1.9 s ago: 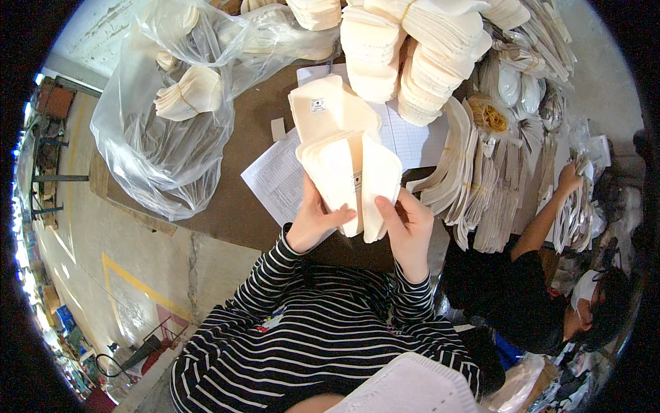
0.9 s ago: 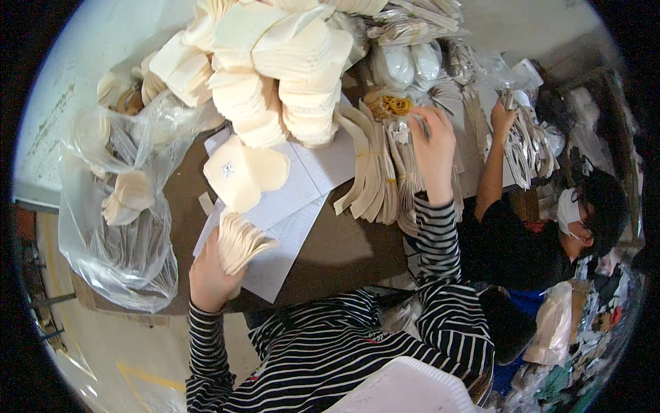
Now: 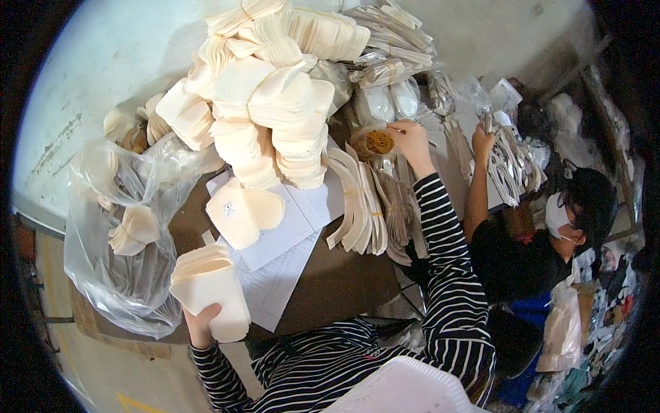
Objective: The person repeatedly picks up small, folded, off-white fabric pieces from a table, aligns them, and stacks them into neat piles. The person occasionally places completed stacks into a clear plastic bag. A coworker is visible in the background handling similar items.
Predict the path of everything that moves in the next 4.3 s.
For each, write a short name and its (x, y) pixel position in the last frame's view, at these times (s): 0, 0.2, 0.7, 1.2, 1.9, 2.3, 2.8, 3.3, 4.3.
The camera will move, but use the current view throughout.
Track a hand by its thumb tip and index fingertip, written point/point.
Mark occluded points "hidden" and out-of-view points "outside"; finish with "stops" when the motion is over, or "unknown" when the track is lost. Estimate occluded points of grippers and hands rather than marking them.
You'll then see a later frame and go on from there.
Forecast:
stack of off-white fabric pieces: (211, 289) (215, 296) (225, 298) (269, 283) (325, 314) (251, 249) (273, 263) (303, 327) (137, 205)
left hand: (215, 306)/(204, 278) (213, 317)/(216, 284) (218, 321)/(222, 280) (250, 303)/(265, 264) (333, 317)/(329, 280) (269, 271)/(266, 245) (285, 305)/(276, 241) (320, 308)/(327, 293) (149, 244)/(125, 233)
right hand: (388, 128)/(388, 126) (393, 128)/(392, 124) (394, 131)/(393, 129) (296, 242)/(283, 215) (343, 313)/(283, 278) (320, 318)/(267, 300) (303, 294)/(267, 270) (295, 287)/(267, 267) (292, 292)/(284, 285)

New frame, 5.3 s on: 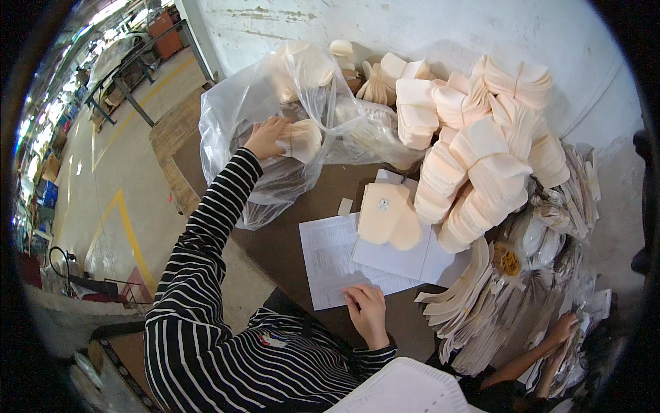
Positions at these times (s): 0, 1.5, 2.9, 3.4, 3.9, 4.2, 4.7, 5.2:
stack of labelled off-white fabric pieces: (299, 139) (366, 271) (378, 283) (384, 271) (379, 277) (378, 280) (373, 281) (370, 284)
left hand: (287, 151)/(286, 127) (348, 284)/(346, 234) (355, 297)/(369, 245) (361, 287)/(361, 249) (357, 300)/(371, 262) (355, 294)/(367, 270) (351, 295)/(359, 261) (347, 300)/(358, 268)
right hand: (347, 296)/(347, 290) (355, 307)/(398, 269) (372, 306)/(401, 272) (374, 301)/(423, 282) (372, 307)/(408, 278) (378, 306)/(401, 287) (369, 308)/(399, 283) (322, 322)/(372, 282)

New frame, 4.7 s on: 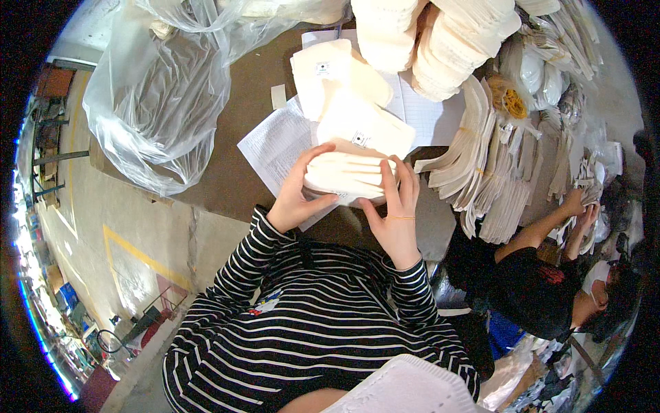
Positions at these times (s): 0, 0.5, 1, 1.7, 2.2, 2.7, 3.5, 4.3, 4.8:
stack of labelled off-white fabric pieces: (356, 165) (354, 169) (354, 170) (354, 165) (353, 167) (353, 166) (349, 167) (353, 162) (338, 201)
left hand: (335, 195)/(326, 151) (334, 203)/(329, 161) (336, 207)/(327, 156) (325, 197)/(306, 167) (321, 194)/(303, 171) (320, 197)/(303, 174) (318, 203)/(325, 184) (334, 183)/(316, 134) (332, 215)/(313, 176)
right hand: (364, 201)/(386, 160) (316, 244)/(350, 174) (356, 213)/(407, 149) (368, 203)/(371, 178) (372, 205)/(373, 187) (372, 204)/(371, 187) (357, 210)/(349, 191) (372, 197)/(391, 169) (357, 215)/(358, 193)

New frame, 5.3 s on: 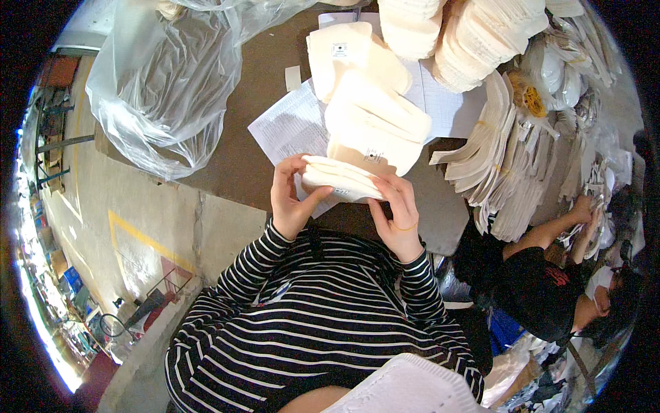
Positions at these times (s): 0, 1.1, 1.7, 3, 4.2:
stack of labelled off-white fabric pieces: (343, 179) (346, 196) (340, 182) (345, 184) (343, 200)
left hand: (330, 193)/(299, 161) (324, 203)/(308, 162) (330, 193)/(303, 147) (314, 191)/(307, 172) (328, 204)/(321, 180)
right hand: (370, 204)/(374, 179) (368, 216)/(378, 192) (376, 201)/(385, 177) (375, 205)/(376, 195) (370, 218)/(375, 189)

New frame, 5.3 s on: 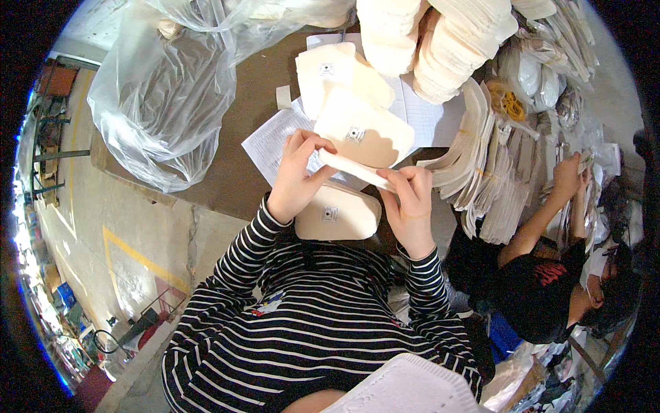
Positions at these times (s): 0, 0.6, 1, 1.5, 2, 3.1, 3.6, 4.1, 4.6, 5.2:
stack of labelled off-white fabric pieces: (357, 171) (354, 172) (351, 174) (341, 215) (336, 213) stops
small stack of labelled off-white fabric pieces: (365, 128) (365, 128) (365, 128) (365, 128) (361, 128) (352, 147) (350, 147) (350, 149) stops
left hand: (333, 174)/(330, 146) (332, 171)/(333, 155) (325, 174)/(332, 160) (306, 218)/(305, 205) (312, 149)/(299, 115) (322, 164)/(313, 141) (314, 157)/(308, 139) (319, 163)/(316, 151) (315, 187)/(312, 179) (312, 168)/(310, 156)
right hand: (384, 192)/(383, 174) (375, 187)/(383, 160) (379, 188)/(378, 165) (376, 221)/(377, 194) (394, 161)/(408, 133) (370, 182)/(367, 162) (375, 184)/(359, 167) (371, 181)/(361, 161) (372, 183)/(353, 163) (373, 182)/(380, 170)

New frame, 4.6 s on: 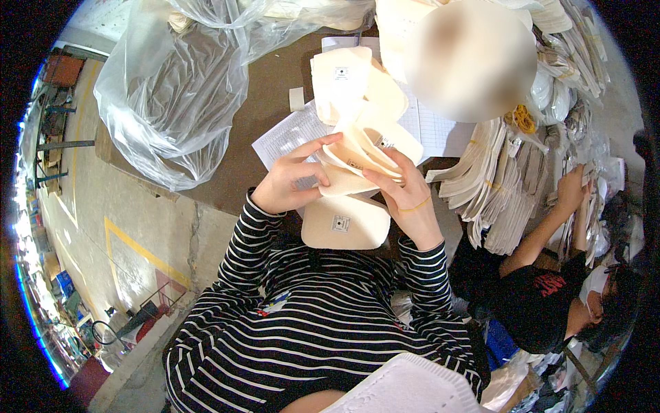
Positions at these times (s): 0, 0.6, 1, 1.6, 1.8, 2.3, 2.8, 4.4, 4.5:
left hand: (325, 191)/(322, 184) (323, 172)/(321, 160) (328, 166)/(329, 154) (334, 174)/(335, 158) (329, 183)/(342, 169) (330, 169)/(326, 157) (329, 165)/(325, 155) (333, 170)/(326, 126) (337, 168)/(331, 126)
right hand: (381, 190)/(365, 169) (383, 188)/(390, 177) (383, 188)/(379, 166) (383, 191)/(375, 169) (383, 193)/(376, 175) (384, 194)/(386, 180) (386, 198)/(391, 171) (396, 178)/(393, 153) (393, 182)/(387, 160)

